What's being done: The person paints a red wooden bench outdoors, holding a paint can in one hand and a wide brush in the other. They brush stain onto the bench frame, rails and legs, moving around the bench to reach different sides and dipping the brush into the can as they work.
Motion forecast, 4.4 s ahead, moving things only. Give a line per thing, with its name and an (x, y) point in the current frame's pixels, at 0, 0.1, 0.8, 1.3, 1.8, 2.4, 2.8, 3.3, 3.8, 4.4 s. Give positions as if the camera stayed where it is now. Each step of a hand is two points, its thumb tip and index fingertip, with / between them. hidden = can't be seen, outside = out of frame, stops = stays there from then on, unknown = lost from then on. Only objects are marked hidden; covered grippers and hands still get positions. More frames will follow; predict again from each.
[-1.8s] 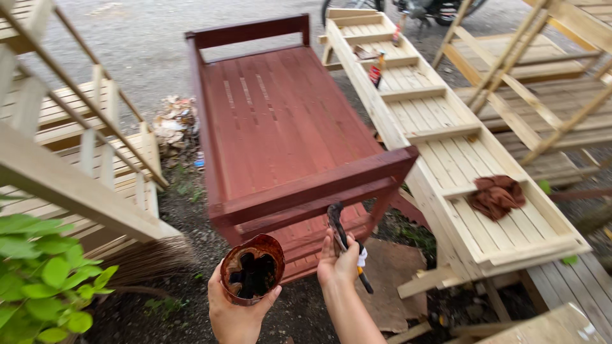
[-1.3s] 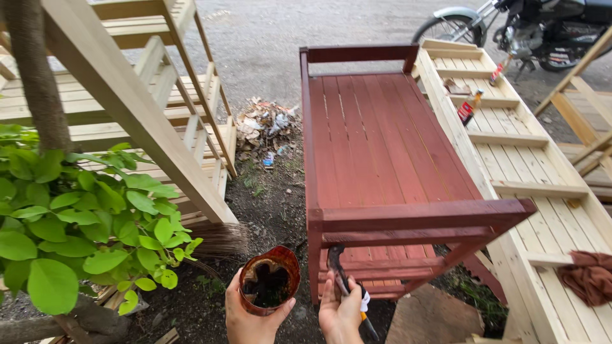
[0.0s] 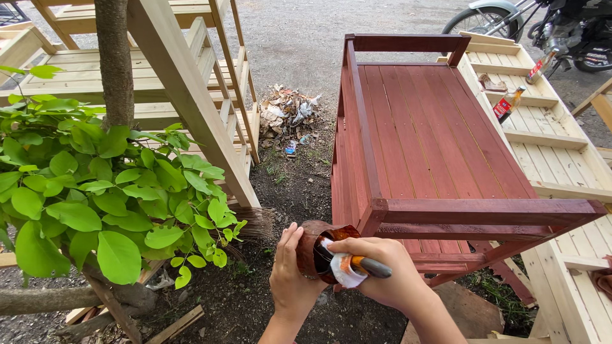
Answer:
cut plastic cup of dark stain: (318, 251) (317, 250) (308, 236) (314, 243) (308, 245) (301, 238) stops
wide cloth-wrapped paintbrush: (350, 263) (348, 263) (401, 255) (395, 294) (390, 281) (388, 292) (400, 275) (401, 271) (400, 270) (410, 270)
left hand: (340, 269)/(298, 229) (339, 270)/(297, 229) (322, 256)/(283, 218) (323, 265)/(295, 222) (316, 268)/(290, 223) (311, 262)/(285, 217) (310, 261)/(284, 216) (311, 260)/(287, 211) (316, 255)/(291, 209) (312, 258)/(287, 210)
right hand: (339, 278)/(330, 244) (340, 274)/(329, 244) (401, 257)/(403, 230) (402, 286)/(392, 281) (397, 267)/(387, 263) (396, 277)/(384, 273) (406, 264)/(397, 259) (404, 255)/(394, 252) (412, 262)/(397, 251) (419, 264)/(399, 251)

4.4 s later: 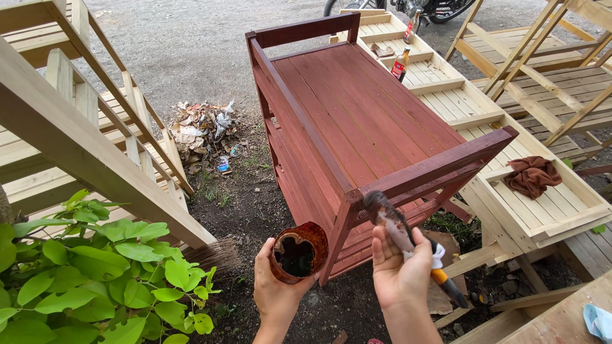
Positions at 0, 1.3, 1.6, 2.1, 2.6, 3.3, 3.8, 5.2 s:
cut plastic cup of dark stain: (298, 253) (291, 252) (287, 252) (298, 252) (300, 255) (302, 252) (295, 240) (213, 248)
wide cloth-wrapped paintbrush: (409, 243) (401, 244) (386, 233) (372, 234) (392, 229) (385, 230) (411, 164) (301, 230)
left hand: (315, 273)/(270, 235) (311, 271)/(261, 240) (310, 267)/(258, 243) (323, 264)/(266, 249) (326, 263)/(268, 256) (330, 262)/(271, 250) (323, 251)/(263, 238) (241, 258)/(182, 247)
right hand: (415, 234)/(393, 229) (390, 253)/(382, 217) (389, 230)/(363, 217) (370, 234)/(349, 226) (399, 227)/(374, 217) (388, 226)/(364, 217) (391, 171)/(386, 139) (300, 225)/(294, 213)

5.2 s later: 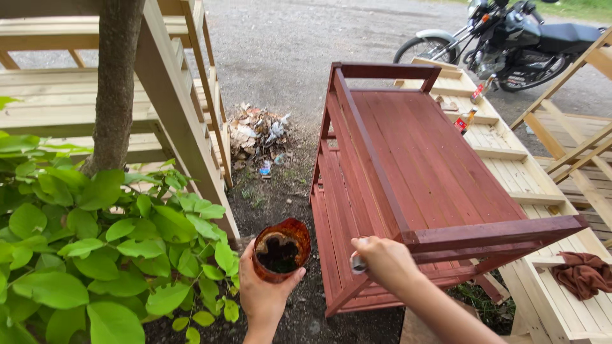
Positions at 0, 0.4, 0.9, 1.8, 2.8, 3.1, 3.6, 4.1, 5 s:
cut plastic cup of dark stain: (280, 251) (286, 247) (287, 249) (298, 252) (330, 252) (360, 258) (403, 283) (432, 300) (336, 290)
wide cloth-wrapped paintbrush: (360, 260) (362, 257) (381, 241) (358, 287) (512, 228) (479, 248) (514, 247) (542, 237) (381, 295)
left hand: (302, 268)/(255, 241) (307, 268)/(260, 239) (306, 270)/(260, 239) (317, 275)/(273, 239) (355, 277)/(307, 242) (387, 283)/(335, 248) (435, 311)/(375, 274) (462, 327)/(402, 286) (358, 306)/(314, 259)
right hand: (360, 255)/(356, 241) (363, 249)/(359, 243) (387, 252)/(370, 226) (359, 293)/(346, 281) (486, 229)/(496, 199) (469, 254)/(469, 221) (501, 246)/(504, 219) (538, 235)/(527, 214) (372, 305)/(358, 278)

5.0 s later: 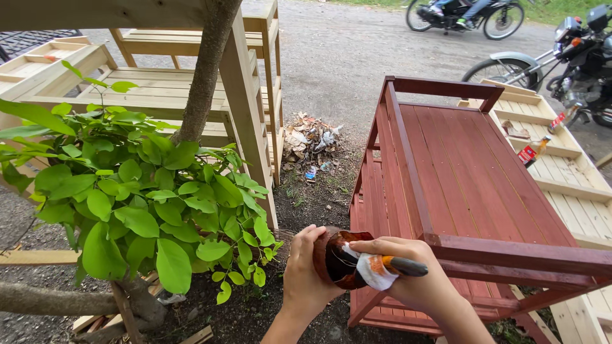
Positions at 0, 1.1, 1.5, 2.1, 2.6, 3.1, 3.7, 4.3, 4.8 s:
cut plastic cup of dark stain: (338, 259) (299, 238) (316, 223) (333, 212) (323, 209) (321, 211) (321, 212) (324, 215) (340, 207)
wide cloth-wrapped paintbrush: (370, 263) (363, 240) (423, 194) (398, 191) (380, 188) (379, 200) (383, 202) (427, 188) (452, 175)
left hand: (355, 279)/(322, 229) (307, 266)/(288, 214) (324, 253)/(298, 207) (342, 233)/(318, 197) (334, 228)/(308, 197) (331, 232)/(305, 200) (333, 234)/(305, 200) (336, 238)/(308, 199) (350, 229)/(324, 191)
right hand: (362, 271)/(353, 246) (351, 238)/(359, 222) (416, 193)/(425, 184) (393, 198)/(390, 187) (381, 193)/(385, 189) (381, 204)/(382, 201) (382, 208)/(382, 205) (420, 198)/(409, 185) (444, 183)/(441, 167)

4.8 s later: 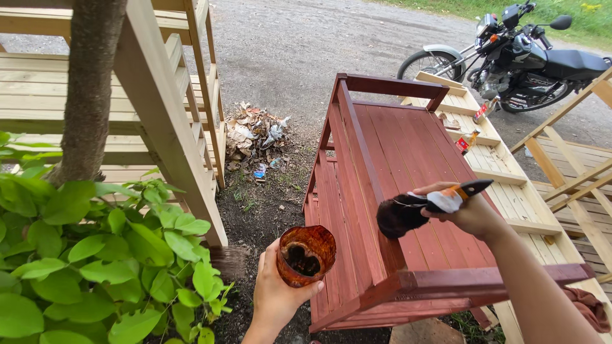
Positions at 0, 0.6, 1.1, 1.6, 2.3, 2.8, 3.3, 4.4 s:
cut plastic cup of dark stain: (305, 256) (332, 208) (319, 171) (310, 152) (316, 119) (291, 128) (280, 156) (282, 158)
wide cloth-wrapped paintbrush: (428, 205) (383, 101) (393, 123) (399, 146) (357, 63) (338, 102) (359, 248) (348, 229)
left hand: (321, 285)/(284, 235) (349, 221)/(309, 188) (334, 182)/(306, 147) (317, 172)/(300, 137) (325, 119)/(307, 98) (304, 139)/(282, 112) (290, 174)/(274, 142) (292, 178)/(275, 144)
right hand: (421, 215)/(415, 195) (373, 103)/(376, 88) (385, 127)/(385, 113) (391, 151)/(388, 137) (355, 62)/(354, 51) (329, 106)/(332, 106) (340, 254)/(341, 247) (340, 236)/(340, 228)

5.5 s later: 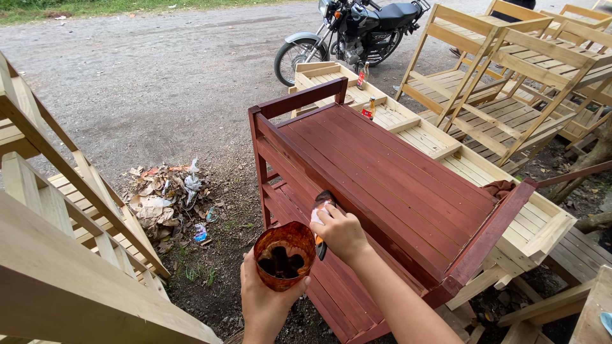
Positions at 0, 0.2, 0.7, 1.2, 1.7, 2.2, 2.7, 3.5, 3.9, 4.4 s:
cut plastic cup of dark stain: (284, 256) (291, 255) (295, 258) (319, 262) (321, 264) (313, 258) (305, 258) (281, 244) (253, 211) (238, 185)
wide cloth-wrapped paintbrush: (322, 222) (346, 247) (337, 238) (410, 318) (418, 318) (401, 294) (365, 270) (338, 236) (299, 186) (270, 147)
left hand: (309, 278)/(266, 242) (314, 279)/(271, 241) (318, 281)/(275, 242) (340, 287)/(301, 245) (343, 287)/(307, 248) (337, 283)/(302, 248) (329, 280)/(293, 245) (305, 263)/(271, 234) (278, 224)/(242, 206) (263, 194)/(227, 182)
right hand: (321, 226)/(317, 224) (349, 256)/(342, 249) (338, 242)/(329, 237) (408, 336)/(398, 315) (415, 328)/(405, 311) (402, 310)/(392, 294) (366, 277)/(357, 267) (333, 245)/(331, 230) (296, 191)/(292, 181) (268, 148)/(261, 140)

